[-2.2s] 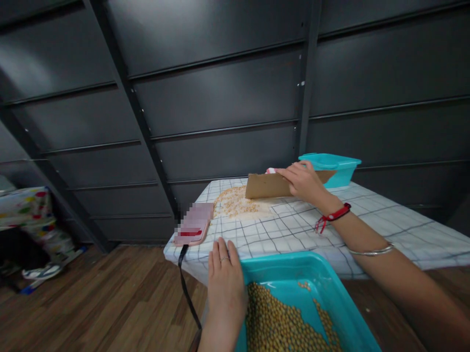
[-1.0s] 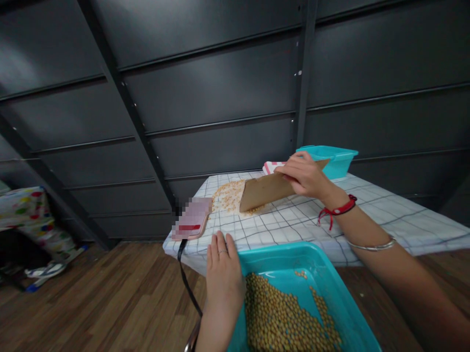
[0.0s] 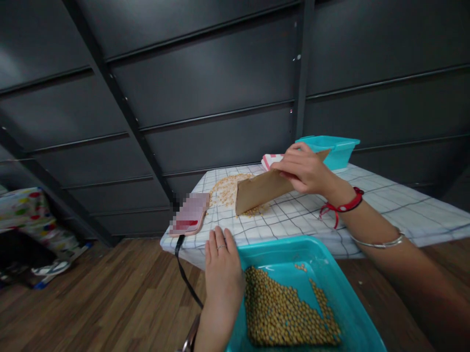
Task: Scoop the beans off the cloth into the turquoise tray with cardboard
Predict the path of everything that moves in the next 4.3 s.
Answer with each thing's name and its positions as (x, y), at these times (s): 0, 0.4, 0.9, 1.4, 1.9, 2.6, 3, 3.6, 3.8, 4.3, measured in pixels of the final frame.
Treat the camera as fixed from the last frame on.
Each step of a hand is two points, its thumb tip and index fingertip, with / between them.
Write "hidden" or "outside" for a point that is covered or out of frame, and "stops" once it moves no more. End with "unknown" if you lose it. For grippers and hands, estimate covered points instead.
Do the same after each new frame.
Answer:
brown cardboard sheet: (273, 184) (272, 191) (276, 196) (276, 198) (278, 201) (281, 206) (278, 205) (279, 207) (280, 208) (285, 218)
right hand: (282, 172)/(269, 172) (283, 181)/(265, 179) (292, 187)/(274, 184) (293, 189)/(275, 186) (296, 192)/(279, 189) (300, 197)/(281, 194) (294, 197)/(276, 192) (296, 198)/(278, 196) (298, 199)/(279, 197) (300, 207)/(279, 209)

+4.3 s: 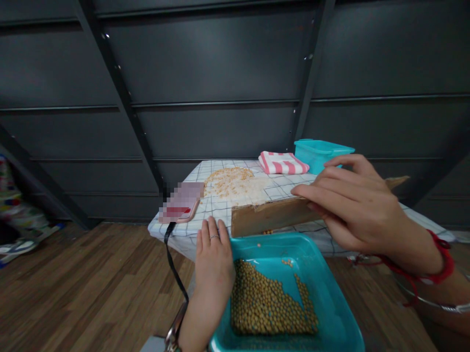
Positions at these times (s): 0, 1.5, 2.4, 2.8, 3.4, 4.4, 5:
brown cardboard sheet: (300, 210) (313, 197) (311, 176) (315, 181) (316, 180) (313, 185) (312, 188)
right hand: (316, 200)/(295, 200) (333, 191)/(310, 186) (329, 168)/(309, 164) (338, 172)/(318, 169) (337, 172)/(320, 170) (337, 173)/(311, 175) (336, 179)/(310, 177)

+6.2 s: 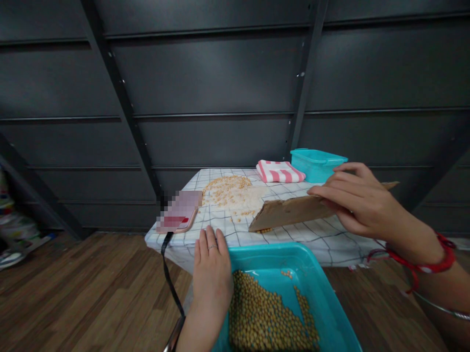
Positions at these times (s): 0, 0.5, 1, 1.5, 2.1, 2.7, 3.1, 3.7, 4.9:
brown cardboard sheet: (306, 208) (305, 211) (307, 216) (316, 225) (290, 193) (288, 196) (285, 199) (289, 209) (296, 217)
right hand: (330, 197)/(310, 196) (322, 198)/(304, 197) (328, 205)/(305, 204) (342, 213)/(313, 208) (297, 188)/(279, 182) (298, 190)/(280, 185) (299, 193)/(281, 188) (310, 200)/(290, 197) (321, 209)/(297, 209)

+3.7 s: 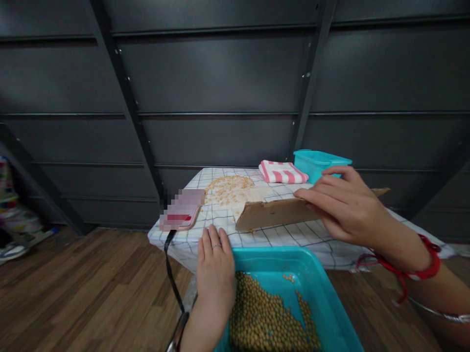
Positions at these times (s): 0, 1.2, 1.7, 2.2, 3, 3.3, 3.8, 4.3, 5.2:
brown cardboard sheet: (297, 210) (304, 218) (308, 219) (306, 219) (311, 218) (318, 224) (312, 215) (316, 228) (317, 214)
right hand: (319, 202)/(298, 198) (330, 211)/(306, 211) (337, 213)/(314, 211) (331, 213)/(307, 212) (339, 211)/(316, 208) (354, 218)/(324, 212) (341, 210)/(311, 199) (346, 217)/(318, 210) (346, 208)/(317, 197)

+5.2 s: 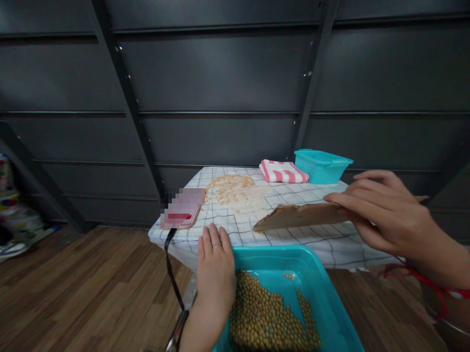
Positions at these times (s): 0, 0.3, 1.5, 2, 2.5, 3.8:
right hand: (349, 207)/(320, 196) (346, 205)/(317, 192) (342, 205)/(313, 199) (350, 207)/(327, 202) (355, 206)/(334, 201) (356, 213)/(330, 207)

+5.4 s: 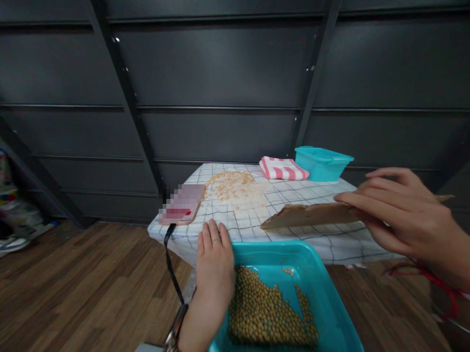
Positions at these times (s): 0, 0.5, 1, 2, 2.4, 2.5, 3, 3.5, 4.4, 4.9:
brown cardboard sheet: (332, 213) (334, 222) (278, 154) (312, 173) (314, 174) (314, 175) (318, 180) (328, 187) (348, 200) (356, 207)
right hand: (359, 206)/(334, 203) (371, 212)/(347, 202) (289, 148)/(275, 144) (316, 152)/(299, 153) (320, 151)/(301, 154) (319, 152)/(301, 154) (321, 154)/(303, 155) (334, 161)/(314, 161) (371, 190)/(345, 184) (399, 200)/(365, 195)

